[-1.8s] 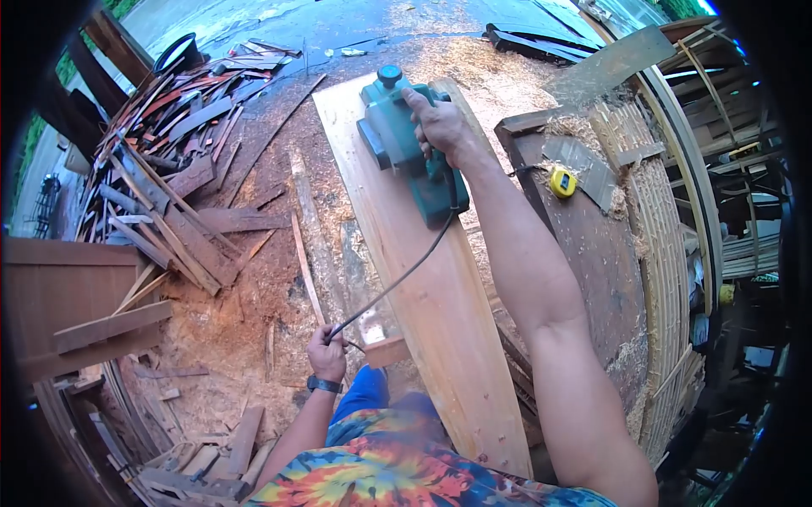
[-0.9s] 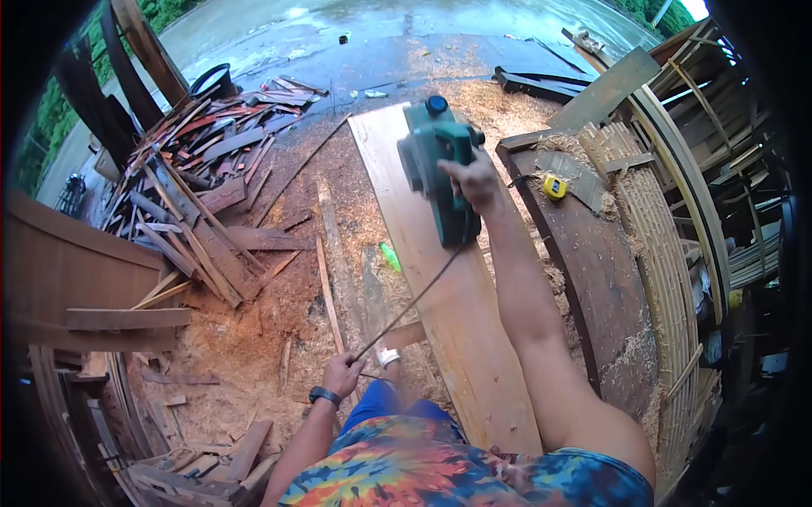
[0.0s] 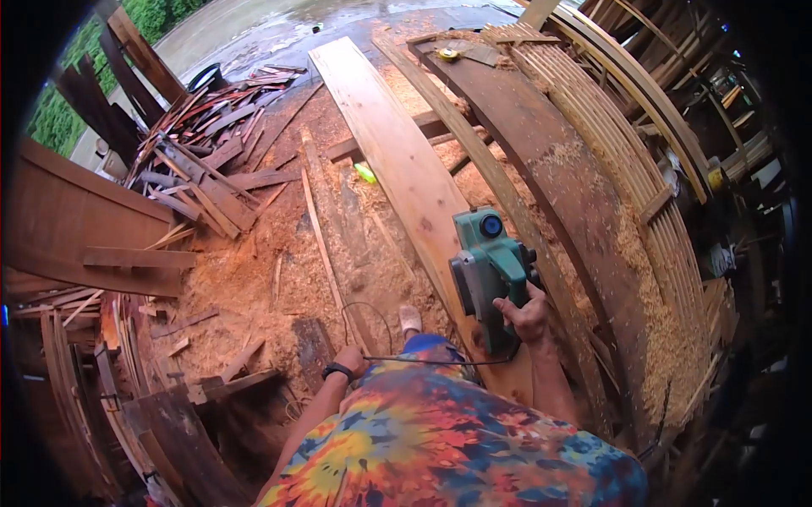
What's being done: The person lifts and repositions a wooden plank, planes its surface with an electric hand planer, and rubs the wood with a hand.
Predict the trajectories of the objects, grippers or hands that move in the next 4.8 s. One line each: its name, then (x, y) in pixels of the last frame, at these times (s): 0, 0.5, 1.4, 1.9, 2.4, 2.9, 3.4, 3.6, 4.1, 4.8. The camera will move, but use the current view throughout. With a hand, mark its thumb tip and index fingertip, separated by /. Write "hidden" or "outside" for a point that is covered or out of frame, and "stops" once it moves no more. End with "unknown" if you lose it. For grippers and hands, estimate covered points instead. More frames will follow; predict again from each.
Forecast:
teal electric hand planer: (492, 276) (524, 448) outside outside outside outside outside outside outside outside
black power cord: (425, 363) (453, 457) outside outside outside outside outside outside outside outside
left hand: (372, 362)/(360, 360) (401, 443)/(395, 441) outside outside outside outside outside outside outside outside
right hand: (496, 300)/(502, 293) (550, 446)/(540, 440) outside outside outside outside outside outside outside outside

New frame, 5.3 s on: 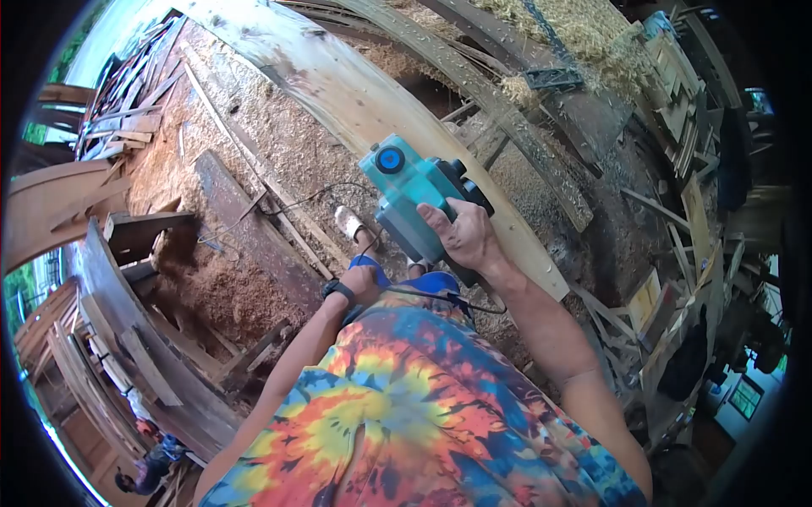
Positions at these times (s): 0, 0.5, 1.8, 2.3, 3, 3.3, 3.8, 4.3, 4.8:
teal electric hand planer: (421, 203) (349, 137) (219, 32) (201, 21) (186, 12) (178, 6) outside outside outside
black power cord: (434, 295) (429, 287) (284, 81) (282, 62) (300, 45) (276, 33) (215, 16) (219, 19) (198, 13)
left hand: (379, 288)/(375, 282) (376, 260)/(371, 255) (276, 76)/(274, 87) (274, 66)/(274, 76) (279, 70)/(276, 86) (252, 53)/(252, 72) (210, 22)/(210, 37) (210, 23)/(208, 39) (181, 37)/(180, 47)
right hand: (420, 211)/(438, 220) (326, 114)/(356, 134) (193, 12)/(216, 24) (183, 3)/(200, 12) outside/(186, 2) outside outside outside outside

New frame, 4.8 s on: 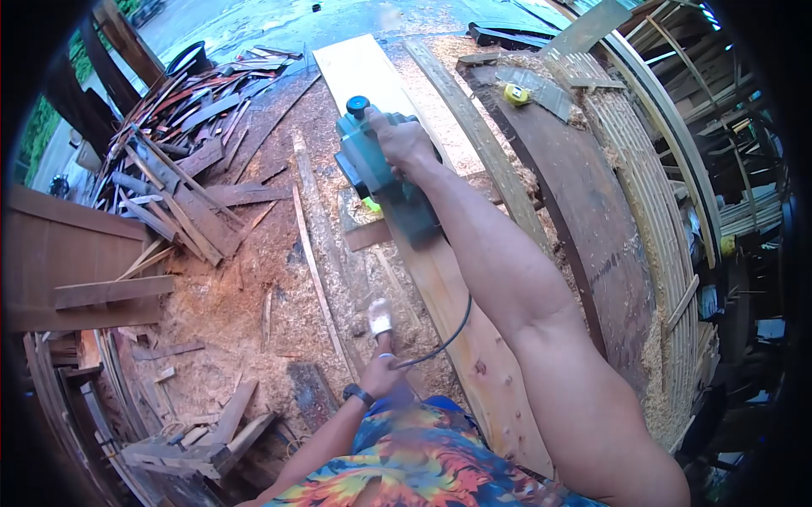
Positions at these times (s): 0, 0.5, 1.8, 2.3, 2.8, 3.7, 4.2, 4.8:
teal electric hand planer: (383, 165) (350, 95) (350, 75) (512, 348) outside outside outside outside
black power cord: (452, 337) (413, 242) (376, 236) (429, 359) (429, 359) hidden hidden hidden
left hand: (409, 364)/(398, 373) (351, 297)/(353, 308) (327, 337)/(325, 336) (412, 202)/(403, 167) (505, 400)/(526, 366) outside outside outside
right hand: (367, 114)/(386, 153) (338, 56)/(355, 87) (349, 65)/(355, 60) (512, 386)/(522, 378) outside outside outside outside

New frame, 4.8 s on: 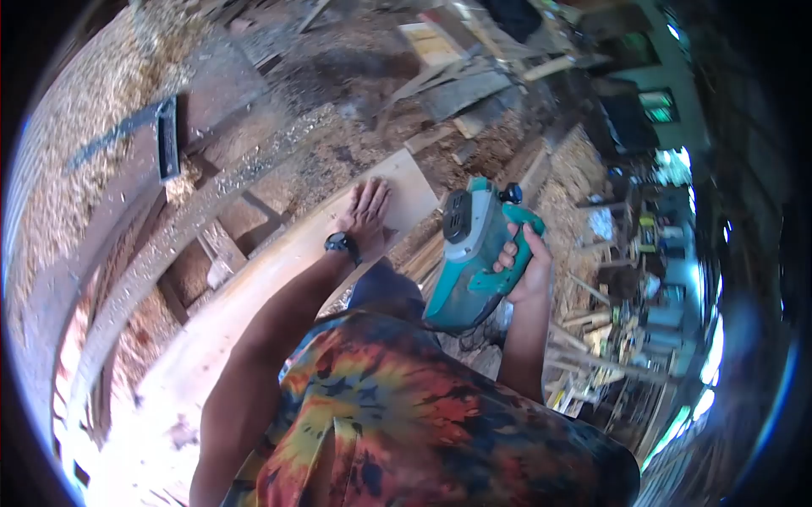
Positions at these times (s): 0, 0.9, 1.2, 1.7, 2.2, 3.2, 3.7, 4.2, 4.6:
teal electric hand planer: (480, 251) (470, 141) (469, 146) (459, 168) (444, 185) (387, 251) (344, 302) (286, 360) (243, 391)
black power cord: hidden hidden (480, 191) (473, 196) (469, 192) (458, 194) (444, 234) (400, 262) (360, 287)
left hand: (394, 230)/(388, 188) (462, 228)/(448, 216) (430, 257)/(421, 261) (427, 268)/(422, 273) (427, 270)/(420, 277) (413, 254)/(408, 263) (388, 261)/(379, 270) (344, 296)/(340, 304) (317, 315)/(314, 323)
right hand: (529, 224)/(511, 224) (488, 98)/(468, 110) (498, 131)/(478, 145) (509, 150)/(492, 158) (493, 166)/(474, 169) (409, 238)/(402, 235) (345, 301)/(348, 286) (261, 375)/(277, 348) (207, 421)/(223, 397)

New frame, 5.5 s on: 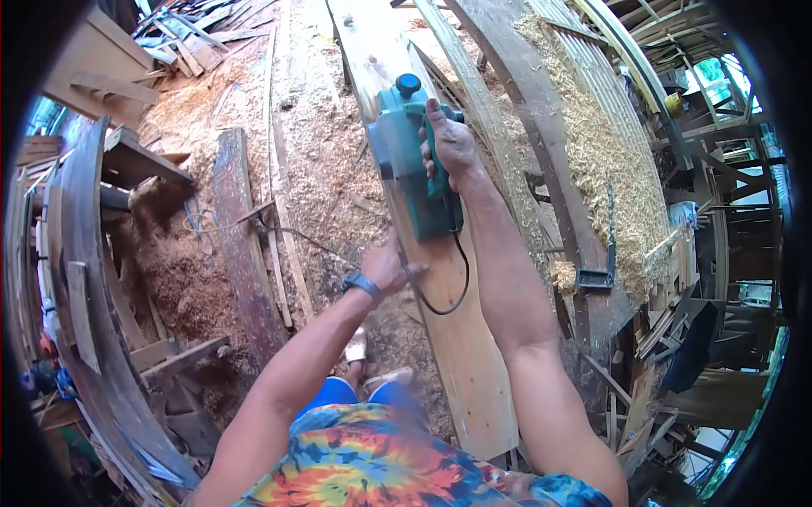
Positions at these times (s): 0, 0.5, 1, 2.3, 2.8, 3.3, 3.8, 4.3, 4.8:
teal electric hand planer: (414, 152) (396, 97) (377, 50) outside outside outside outside outside outside
black power cord: (449, 311) (453, 269) (445, 216) (376, 48) (359, 10) outside outside outside outside
left hand: (427, 266)/(398, 224) (422, 267)/(395, 240) (422, 276)/(399, 265) (347, 34)/(334, 41) (337, 3)/(326, 7) (338, 2)/(324, 16) (326, 11)/(316, 23) outside/(298, 4) outside
right hand: (432, 101)/(426, 136) (409, 45)/(406, 78) (389, 7)/(388, 36) outside outside outside outside outside outside

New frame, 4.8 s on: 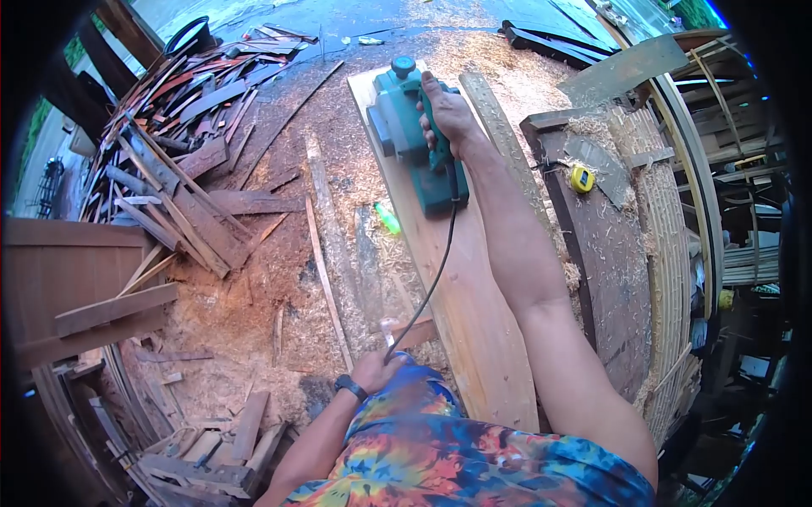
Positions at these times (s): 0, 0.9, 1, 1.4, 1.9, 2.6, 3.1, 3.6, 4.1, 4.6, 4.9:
teal electric hand planer: (416, 132) (417, 123) (435, 172) (502, 443) outside outside outside outside outside stops
black power cord: (434, 281) (409, 290) (414, 316) (425, 457) outside hidden hidden hidden hidden hidden hidden
left hand: (403, 357)/(396, 358) (394, 389)/(382, 384) (384, 408)/(371, 406) (372, 437)/(364, 433) (462, 493)/(473, 480) outside outside outside outside outside outside
right hand: (425, 75)/(423, 110) (406, 94)/(412, 98) (429, 159)/(433, 151) (505, 456)/(512, 446) outside outside outside outside outside outside outside

